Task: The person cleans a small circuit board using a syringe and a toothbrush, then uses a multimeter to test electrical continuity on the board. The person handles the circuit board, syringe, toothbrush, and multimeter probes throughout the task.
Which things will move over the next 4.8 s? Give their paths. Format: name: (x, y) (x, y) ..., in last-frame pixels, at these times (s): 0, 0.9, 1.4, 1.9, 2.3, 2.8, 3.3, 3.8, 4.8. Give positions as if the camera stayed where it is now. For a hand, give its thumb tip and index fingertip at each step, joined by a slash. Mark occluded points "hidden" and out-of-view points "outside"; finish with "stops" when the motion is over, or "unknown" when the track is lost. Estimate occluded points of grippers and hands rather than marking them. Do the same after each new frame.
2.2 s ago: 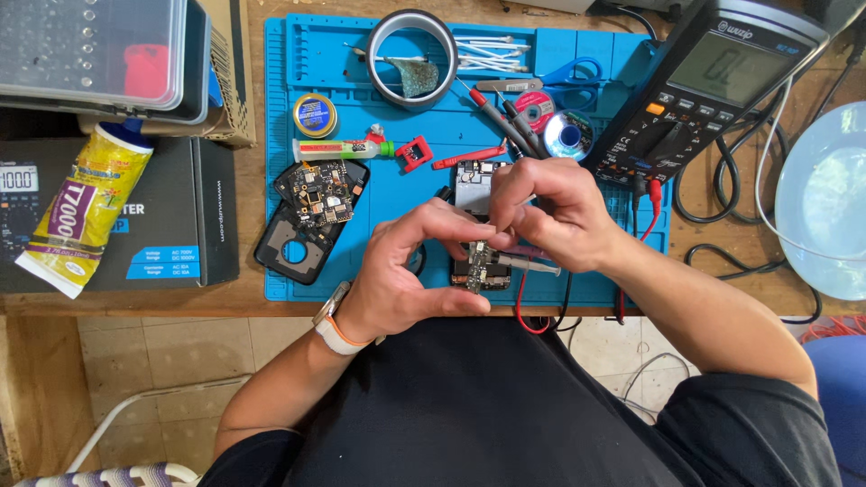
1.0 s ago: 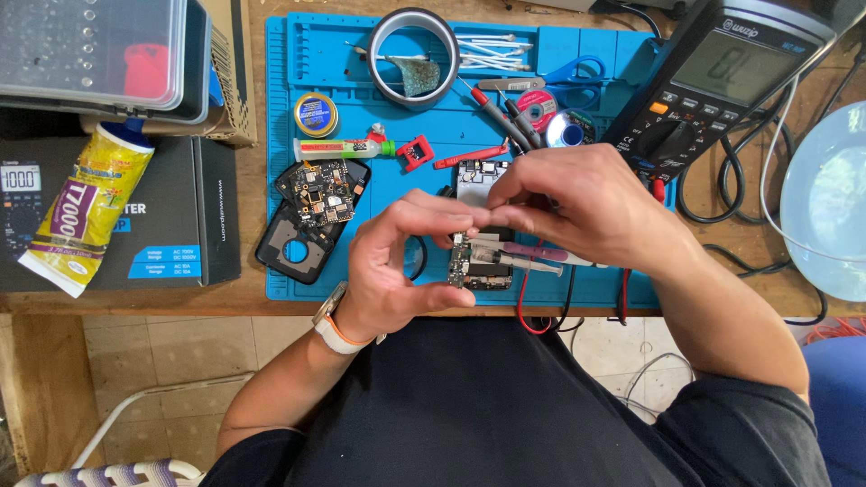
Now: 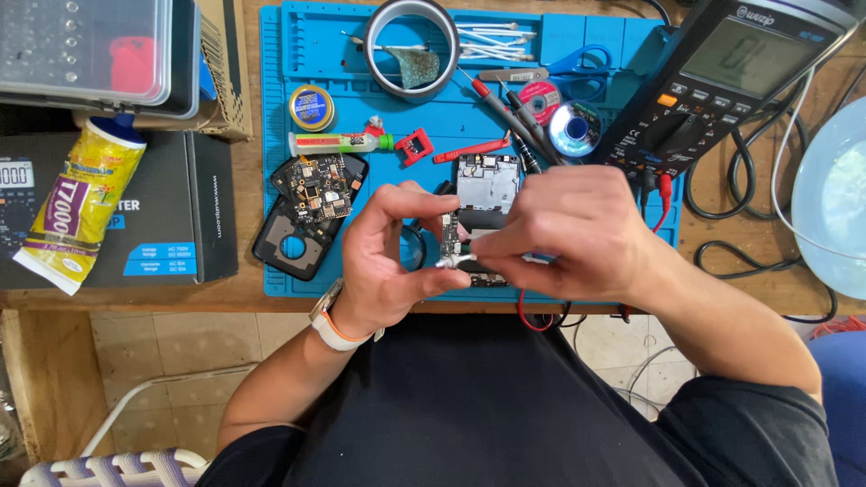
small circuit board: (449, 241) (444, 241) (446, 244) (445, 245) (441, 242) (440, 243) (463, 232) (463, 234) (425, 269)
white cotton swab: (474, 256) (472, 252) (472, 258) (475, 240) (475, 246) (480, 211) (499, 205) (499, 202) hidden
left hand: (473, 285)/(451, 202) (456, 286)/(438, 210) (458, 289)/(438, 215) (458, 289)/(437, 213) (453, 288)/(435, 210) (455, 289)/(434, 212) (481, 242)/(463, 205) (484, 252)/(464, 199) (447, 297)/(425, 239)
right hand: (478, 255)/(477, 254) (476, 243)/(499, 248) (481, 259)/(489, 252) (483, 236)/(499, 241) (485, 241)/(496, 240) (493, 215)/(499, 204) (463, 249)/(489, 209) (468, 226)/(494, 226) outside

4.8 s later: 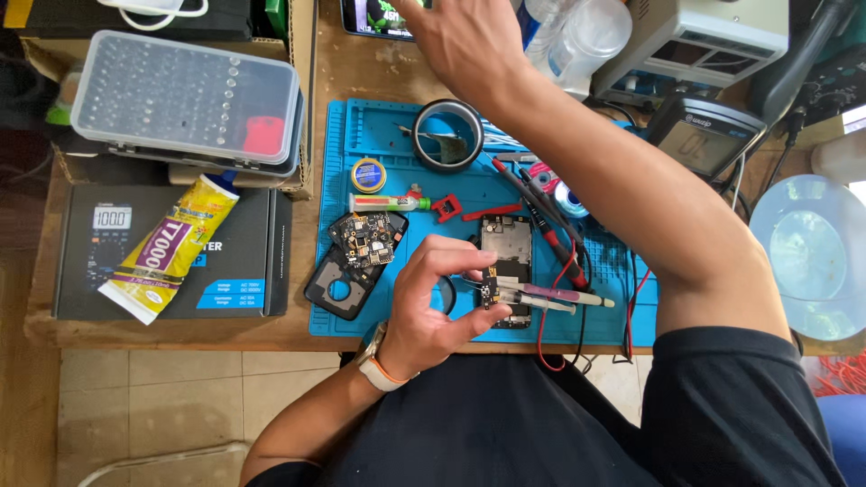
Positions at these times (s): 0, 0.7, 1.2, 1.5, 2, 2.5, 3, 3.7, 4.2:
small circuit board: (489, 285) (495, 285) (497, 286) (497, 286) (498, 289) (502, 290) stops
left hand: (505, 308)/(489, 261) (511, 307)/(497, 261) (512, 308)/(499, 262) (515, 309)/(499, 263) (513, 315)/(502, 264) (516, 314)/(506, 266) (519, 316)/(511, 266) stops
right hand: (438, 7)/outside (452, 33)/outside (464, 25)/(462, 35) (467, 77)/(454, 46) (484, 61)/(472, 5) (488, 59)/(468, 8) (484, 60)/(463, 5) (478, 76)/(459, 28) (439, 68)/(418, 19)

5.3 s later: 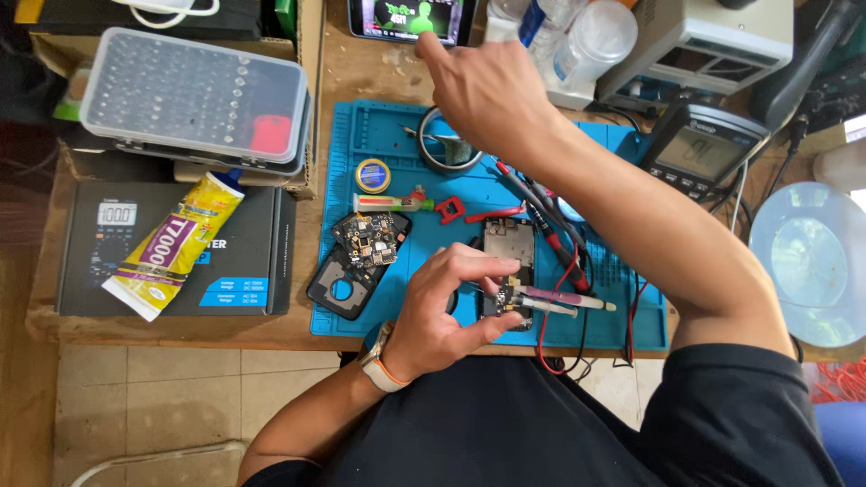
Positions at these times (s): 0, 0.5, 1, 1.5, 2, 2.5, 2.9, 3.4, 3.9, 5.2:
small circuit board: (507, 294) (471, 268) (494, 270) (504, 273) (510, 273) (510, 271) (510, 273) (511, 273) (505, 272) (512, 272)
white cotton swab: hidden (513, 201) (535, 262) (527, 259) (526, 260) (529, 278) (528, 285) (528, 262) (534, 239) hidden
left hand: (520, 318)/(512, 270) (486, 289)/(464, 243) (518, 293)/(490, 239) (528, 295)/(503, 242) (532, 296)/(510, 243) (534, 297)/(509, 242) (536, 302)/(509, 244) (529, 300)/(507, 250) (520, 298)/(500, 248) (542, 288)/(515, 250)
right hand: (446, 66)/(438, 55) (525, 215)/(512, 196) (545, 258)/(541, 251) (537, 252)/(536, 249) (538, 253)/(545, 259) (534, 277)/(536, 278) (537, 276)/(542, 283) (537, 262)/(545, 260) (534, 240)/(549, 237) (514, 271)/(517, 266)

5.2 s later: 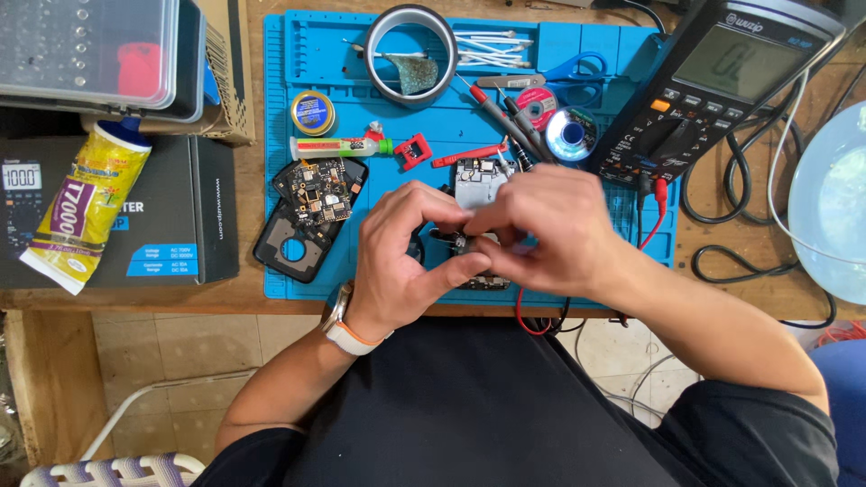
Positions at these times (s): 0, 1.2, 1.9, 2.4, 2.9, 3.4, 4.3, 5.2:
small circuit board: (460, 242) (474, 238) (464, 222) (466, 217) (656, 267) (510, 253) (446, 293) (563, 245)
left hand: (491, 265)/(466, 213) (468, 259)/(461, 229) (475, 251)/(460, 207) (463, 233)/(455, 205) (497, 267)/(498, 244) (493, 322)/(477, 312) (440, 302)/(433, 278) (496, 253)/(498, 237)
right hand: (462, 241)/(469, 233) (475, 256)/(478, 223) (474, 235)/(479, 208) (478, 222)/(482, 200) (655, 278)/(692, 250) (511, 260)/(533, 251) (453, 300)/(459, 276) (576, 252)/(588, 241)

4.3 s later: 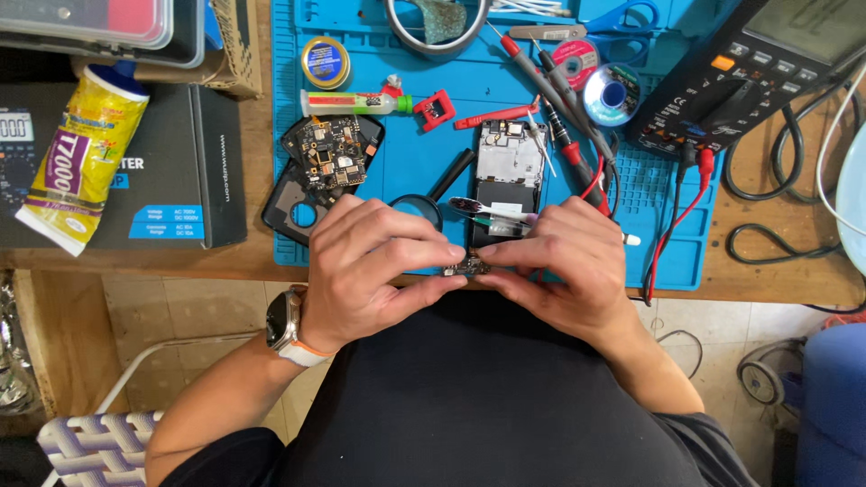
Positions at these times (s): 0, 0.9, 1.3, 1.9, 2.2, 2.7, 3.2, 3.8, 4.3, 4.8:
small circuit board: (467, 266) (591, 219) (610, 213) (640, 206) (607, 215) (596, 220) (513, 248) (527, 235) (526, 227) (526, 227)
pink and white toothbrush: (525, 218) (554, 222) (555, 225) (487, 150) (466, 126) (417, 110) stops
clear syringe: (511, 230) (511, 230) (511, 230) (463, 162) (453, 179) (460, 167) (470, 151) (470, 151) hidden hidden
opened phone frame: (507, 193) (507, 193) (507, 193) (507, 193) (507, 193) (492, 183) (472, 165) stops
left hand: (465, 278)/(458, 252) (523, 226)/(526, 209) (533, 221)/(527, 218) (474, 169)/(461, 159) (484, 182)/(467, 130) (529, 257)/(530, 222) (509, 228)/(513, 205) (540, 236)/(530, 223) (533, 229)/(519, 219) (517, 228)/(511, 216)
right hand: (477, 275)/(485, 250) (612, 228)/(625, 215) (633, 219)/(654, 213) (662, 219)/(683, 209) (630, 224)/(648, 213) (615, 230)/(633, 216) (535, 253)/(549, 237) (550, 245)/(566, 224) (616, 159)/(644, 171) (594, 142)/(624, 163)

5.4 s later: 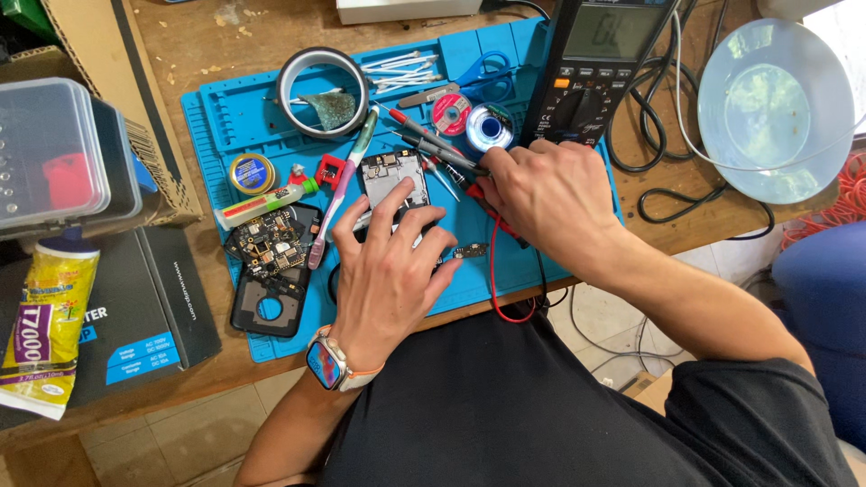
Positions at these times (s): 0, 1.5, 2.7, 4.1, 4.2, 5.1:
red and grey multimeter probe: (428, 135) (401, 234) (356, 221) (418, 252) (415, 245) (468, 284)
black and grey multimeter probe: (447, 156) (445, 244) (497, 243) (542, 218) (545, 220) (535, 220)
left hand: (457, 253)/(446, 248) (445, 252)/(451, 226) (399, 241)/(432, 248) (421, 257)/(425, 308) (420, 257)/(428, 304) (477, 287)/(454, 292)
right hand: (481, 180)/(508, 180) (481, 264)/(490, 255) (506, 332)/(484, 275) (519, 246)/(533, 218) (530, 236)/(540, 223) (509, 242)/(540, 216)

